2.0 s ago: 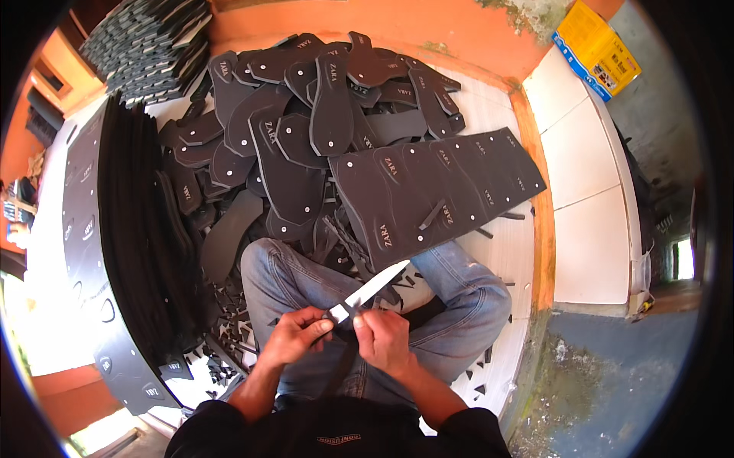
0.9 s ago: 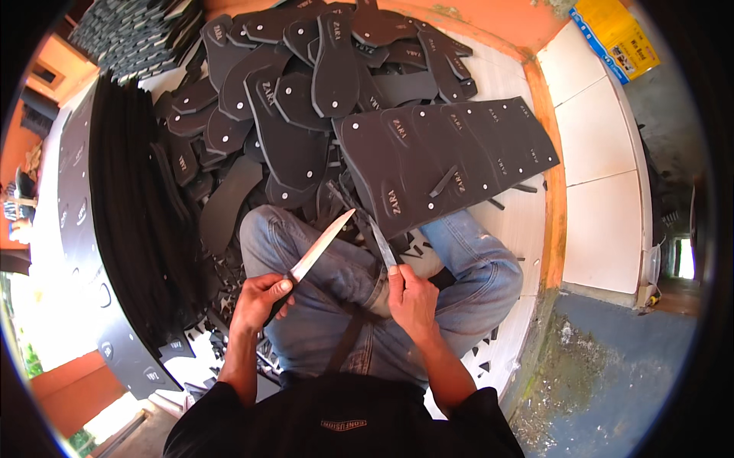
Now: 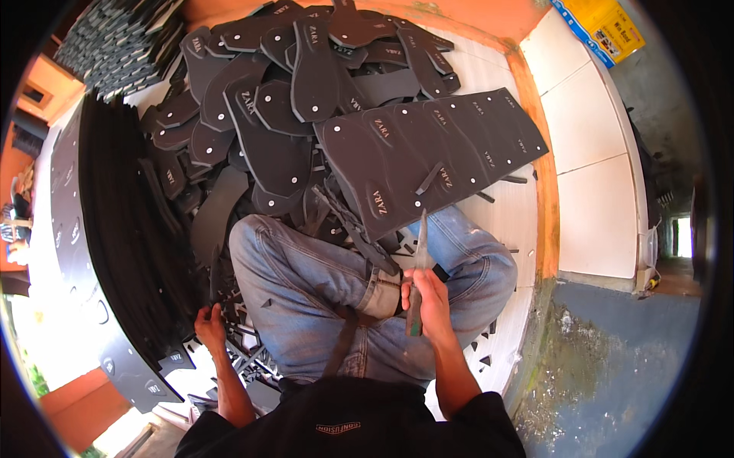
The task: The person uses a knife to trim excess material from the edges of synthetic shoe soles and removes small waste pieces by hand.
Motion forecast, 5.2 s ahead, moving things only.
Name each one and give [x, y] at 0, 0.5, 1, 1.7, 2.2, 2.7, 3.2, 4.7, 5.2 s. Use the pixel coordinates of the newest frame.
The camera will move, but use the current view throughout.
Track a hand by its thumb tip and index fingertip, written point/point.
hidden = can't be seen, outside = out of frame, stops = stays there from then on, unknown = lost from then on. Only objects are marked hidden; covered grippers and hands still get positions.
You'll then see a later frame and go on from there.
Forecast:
trimming knife with worn gray blade: [419, 266] [426, 299] [416, 319] [403, 349] [392, 343] [384, 328] [364, 293] hidden [306, 200]
black sheet of ZARA soles: [427, 156] [434, 158] [403, 217] [380, 244] [373, 240] [371, 238] [373, 238] [382, 233] [386, 228]
left hand: [214, 307]/[209, 309] [373, 198]/[374, 205] [343, 266]/[350, 271] [337, 287]/[349, 301] [337, 292]/[346, 304] [339, 293]/[347, 305] [340, 292]/[350, 307] [346, 290]/[357, 311] [336, 295]/[347, 313]
right hand: [416, 274]/[406, 275] [413, 316]/[423, 306] [400, 343]/[405, 336] [400, 364]/[398, 360] [390, 358]/[388, 356] [383, 340]/[385, 341] [362, 321]/[364, 308] [354, 254]/[359, 241] [338, 229]/[344, 220]

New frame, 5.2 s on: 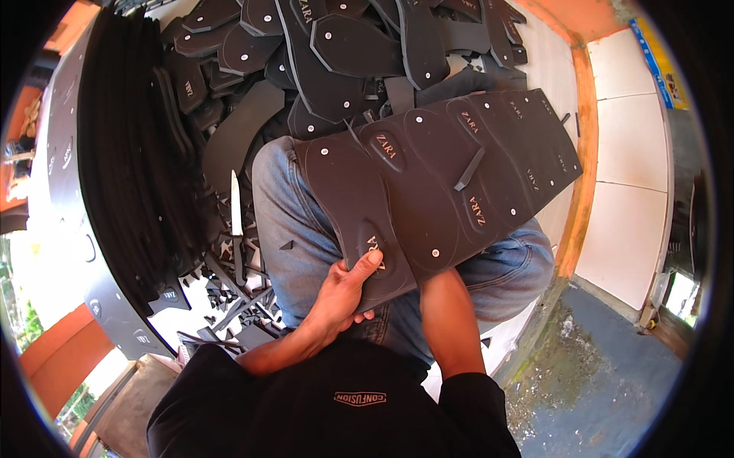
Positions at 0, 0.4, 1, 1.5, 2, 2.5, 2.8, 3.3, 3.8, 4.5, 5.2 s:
trimming knife with worn gray blade: [353, 134] [387, 124] [425, 287] [477, 200] [505, 254] [452, 299] [430, 273] [426, 314] [441, 281] [429, 287] [485, 276]
black sheet of ZARA soles: [442, 185] [482, 168] [489, 171] stops
black ZARA sole: [358, 218] [309, 234] [362, 296] [399, 311] [423, 208] [416, 238] [379, 246] [376, 254] [375, 247] [382, 313] [409, 194]
left hand: [378, 250]/[382, 272] [335, 299]/[342, 312] [360, 230]/[362, 233] [416, 266]/[417, 261] [440, 254]/[441, 251] [419, 268]/[421, 270] [388, 293]/[384, 284] [375, 304]/[374, 298] [337, 233]/[351, 228] [399, 246]/[401, 246] [428, 238]/[424, 221]
right hand: [385, 175]/[391, 165] [369, 152]/[357, 160] [418, 288]/[432, 303] [445, 220]/[449, 237] [463, 258]/[457, 272] [445, 301]/[449, 317] [424, 277]/[433, 287] [423, 320]/[430, 324] [402, 308]/[404, 312] [421, 286]/[434, 303] [462, 274]/[464, 294]

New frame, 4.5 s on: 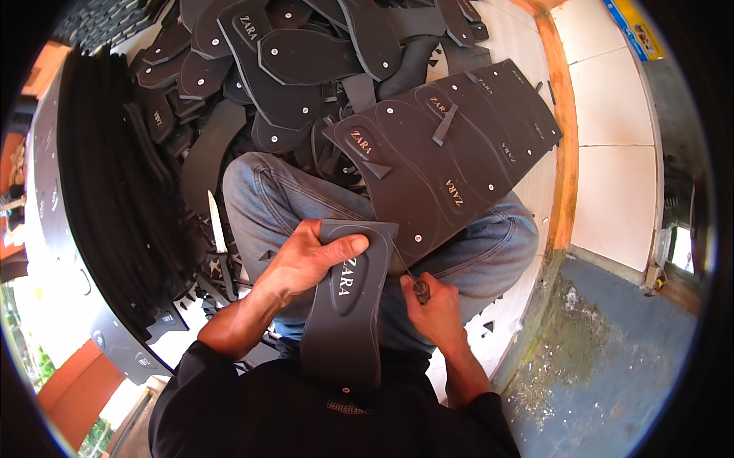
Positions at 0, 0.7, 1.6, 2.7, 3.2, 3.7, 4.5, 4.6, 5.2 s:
trimming knife with worn gray blade: [413, 278] [470, 260] [445, 247] [433, 283] [453, 252] [459, 282] [414, 315] [414, 315] [403, 285]
black sheet of ZARA soles: [447, 151] [447, 151] [447, 151] [447, 151] [447, 151] [450, 148] [420, 188] stops
black ZARA sole: [347, 309] [368, 185] [376, 167] [367, 227] [317, 42] [222, 2] stops
left hand: [365, 240]/[372, 240] [397, 228]/[391, 211] [417, 181]/[413, 176] [397, 268]/[395, 254] [360, 118]/[361, 107] [409, 214]/[407, 207] [366, 257]/[366, 249] stops
right hand: [404, 279]/[421, 294] [444, 261]/[450, 281] [437, 252]/[443, 265] [427, 288]/[433, 298] [439, 262]/[442, 277] [439, 294]/[444, 309] [403, 319]/[411, 330] [403, 319]/[411, 332] [397, 291]/[399, 299]

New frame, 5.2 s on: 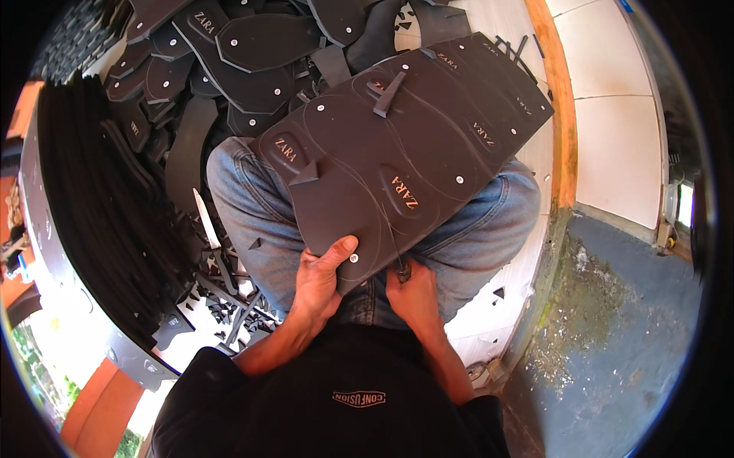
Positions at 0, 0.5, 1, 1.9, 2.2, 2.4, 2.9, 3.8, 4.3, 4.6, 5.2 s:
trimming knife with worn gray blade: [400, 259] hidden hidden hidden hidden [287, 103] [346, 93] [421, 258] [436, 147] [537, 147] [442, 216]
black sheet of ZARA soles: [401, 152] [392, 153] [390, 152] [386, 152] [385, 153] [421, 138] [432, 108] stops
black ZARA sole: hidden hidden hidden hidden [327, 209] [327, 206] [263, 232] [347, 286] [351, 278] [366, 158] [342, 153]
left hand: [353, 237]/[350, 226] [348, 242]/[350, 233] [346, 242]/[350, 233] [341, 237]/[348, 234] [341, 238]/[347, 235] [341, 249]/[347, 248] [214, 288]/[232, 259] [355, 211]/[356, 211] [368, 212]/[368, 206] [346, 187]/[355, 189] [393, 148]/[403, 164]
right hand: [395, 266]/[398, 274] [375, 247]/[379, 231] [377, 236]/[376, 207] [350, 187]/[357, 171] [335, 176]/[345, 167] [329, 165]/[341, 160] [290, 148]/[304, 158] [415, 265]/[430, 274] [406, 175]/[411, 195] [494, 143]/[490, 166] [434, 224]/[444, 243]

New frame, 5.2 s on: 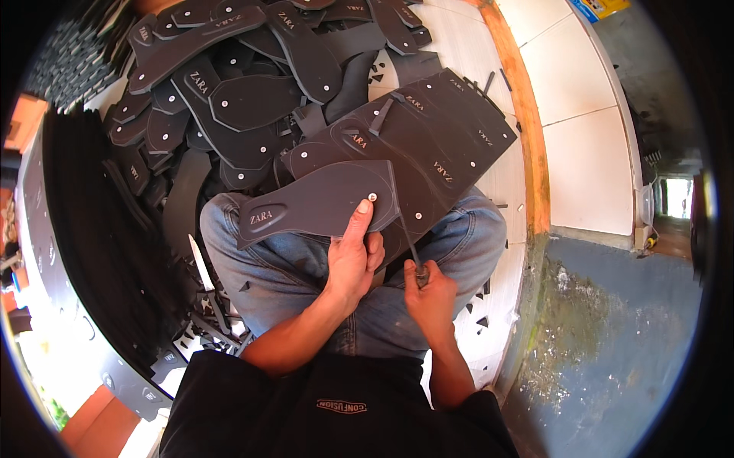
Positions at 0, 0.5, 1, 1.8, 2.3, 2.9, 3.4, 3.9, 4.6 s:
trimming knife with worn gray blade: [415, 256] [406, 255] [427, 293] [406, 286] [385, 291] [457, 241] [417, 289] [390, 270] [427, 274]
black sheet of ZARA soles: [419, 143] [419, 143] [419, 143] [419, 143] [419, 143] [419, 143] [419, 143] [419, 143] [401, 160]
black ZARA sole: [321, 206] [321, 217] [333, 245] [304, 268] [315, 320] [262, 146] [324, 233] [297, 245] [123, 105]
left hand: [365, 200]/[375, 214] [369, 229]/[372, 240] [378, 276]/[379, 278] [249, 239]/[264, 231] [314, 253]/[317, 257] [214, 221]/[217, 216] [366, 257]/[367, 255] [343, 292]/[342, 289] [366, 214]/[369, 218]
right hand: [408, 264]/[419, 281] [397, 260]/[405, 270] [418, 297]/[426, 308] [374, 317]/[380, 323] [373, 296]/[392, 306] [428, 255]/[435, 273] [410, 295]/[419, 306] [384, 278]/[393, 282] [408, 293]/[413, 293]

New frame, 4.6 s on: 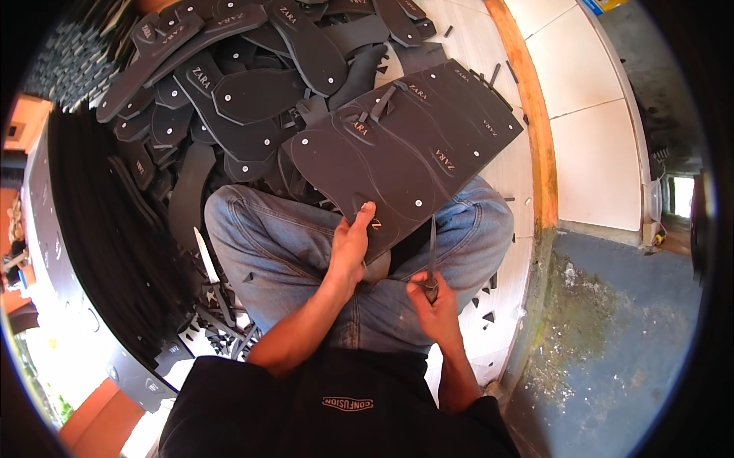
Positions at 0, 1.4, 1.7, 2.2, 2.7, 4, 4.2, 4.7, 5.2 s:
trimming knife with worn gray blade: [431, 268] [383, 299] [378, 294] hidden hidden [297, 157] [333, 228] [390, 287] [381, 193]
black sheet of ZARA soles: [404, 151] [349, 200] [348, 199] [350, 199] [353, 196] [376, 166] [372, 162] stops
black ZARA sole: hidden hidden hidden hidden hidden [269, 273] [283, 295] [318, 311] [341, 307]
left hand: [369, 206]/[372, 210] [328, 261]/[338, 278] [328, 261]/[337, 278] [332, 257]/[342, 280] [341, 253]/[350, 278] [297, 333]/[304, 329] [262, 293]/[280, 284] [311, 252]/[321, 259] [333, 243]/[348, 247]
right hand: [412, 286]/[417, 287] [384, 308]/[385, 310] [375, 299]/[377, 295] [342, 280]/[344, 262] [343, 264]/[345, 251] [290, 182]/[288, 191] [296, 255]/[307, 266] [383, 288]/[404, 301] [367, 219]/[371, 232]

